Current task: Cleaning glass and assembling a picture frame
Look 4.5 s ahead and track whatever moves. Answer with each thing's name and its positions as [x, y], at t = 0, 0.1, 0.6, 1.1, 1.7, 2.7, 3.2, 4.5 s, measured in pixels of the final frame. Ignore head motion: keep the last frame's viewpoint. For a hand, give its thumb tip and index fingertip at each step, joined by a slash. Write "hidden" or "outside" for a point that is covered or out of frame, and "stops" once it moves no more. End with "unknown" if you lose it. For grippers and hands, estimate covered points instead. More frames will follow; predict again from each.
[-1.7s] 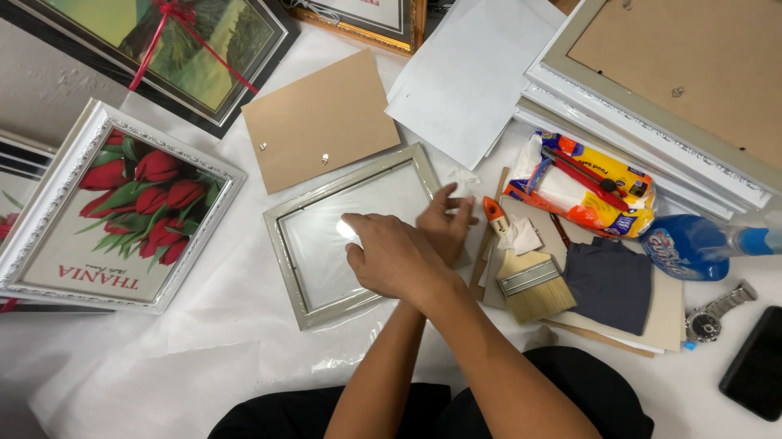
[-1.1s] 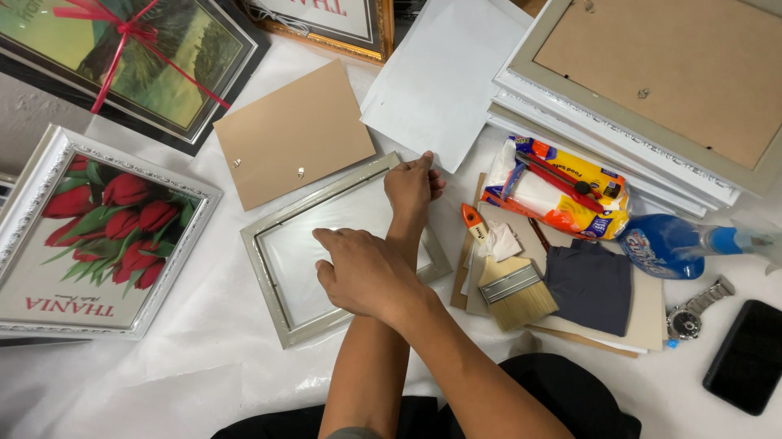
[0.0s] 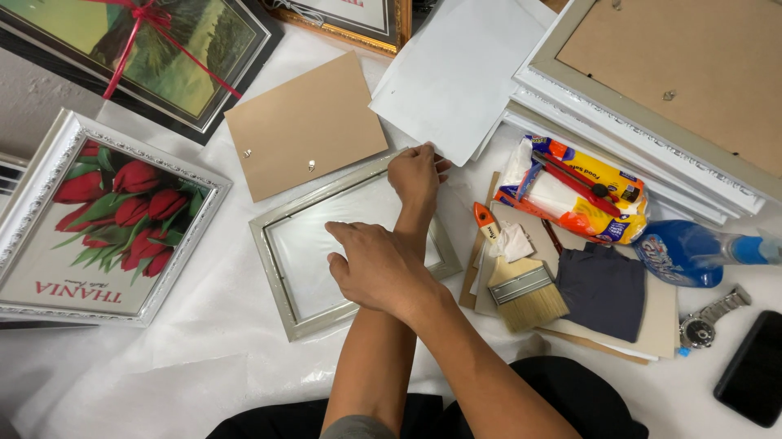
beige cardboard sheet: [579, 285] [579, 285] [579, 285] [579, 285] [600, 289] [602, 280] [598, 281] [400, 306]
left hand: [428, 149]/[434, 152] [426, 151]/[431, 155] [428, 142]/[427, 147] [482, 234]/[474, 235] [498, 286]/[493, 281] [516, 265]/[513, 271] [509, 270]/[510, 279] [313, 317]/[324, 306]
right hand: [337, 255]/[334, 228] [338, 254]/[335, 229] [341, 253]/[338, 228] [344, 253]/[337, 229] [476, 223]/[481, 215] [459, 260]/[471, 225] [470, 257]/[477, 248] [467, 200]/[508, 204]

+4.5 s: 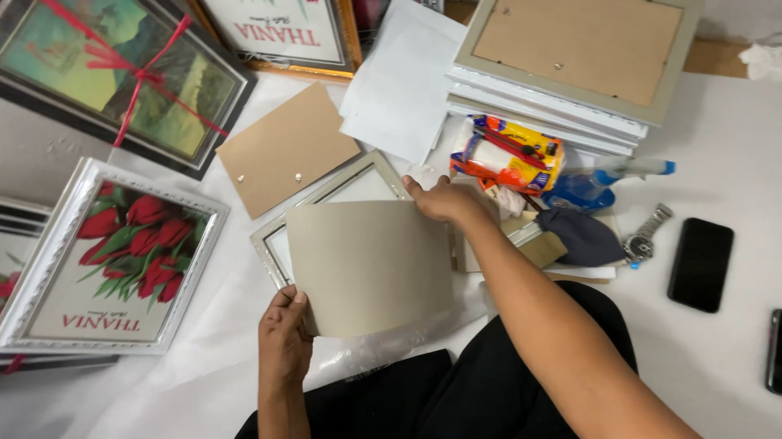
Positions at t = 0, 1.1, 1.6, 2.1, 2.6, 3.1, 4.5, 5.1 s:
beige cardboard sheet: [370, 266] [337, 237] [337, 235] [341, 236] [342, 238] stops
left hand: [299, 296]/[307, 289] [284, 295]/[281, 297] [280, 293]/[277, 298] [276, 292]/[269, 299] [277, 289]/[269, 302] [280, 291]/[271, 303] [285, 286]/[256, 284] [411, 338]/[409, 335]
right hand: [409, 177]/[446, 181] [390, 207]/[392, 195] [385, 211]/[392, 192] [394, 209]/[397, 191] [396, 208]/[413, 195] [402, 217]/[416, 201] [389, 214]/[405, 191] [369, 199]/[383, 182]

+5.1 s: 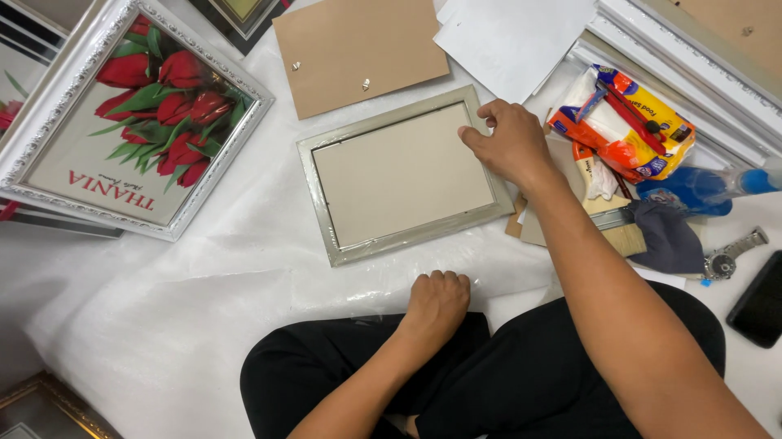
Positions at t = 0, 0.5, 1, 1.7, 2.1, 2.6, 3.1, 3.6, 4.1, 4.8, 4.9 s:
clear plastic film: [409, 290] [423, 199] [400, 177] stops
left hand: [454, 295]/[452, 292] [396, 165]/[402, 165] [430, 215]/[410, 190] [418, 225]/[397, 191] [397, 224]/[379, 174] [388, 232]/[378, 173] [370, 236]/[351, 175] [377, 230]/[349, 176] [385, 223]/[349, 175] [407, 219]/[367, 170] [406, 220]/[368, 169]
right hand: [467, 134]/[483, 118] [468, 130]/[482, 117] [458, 157]/[457, 159] [454, 210]/[431, 178] [468, 198]/[479, 124] [469, 207]/[479, 128] [466, 194]/[475, 131] [431, 215]/[429, 159] stops

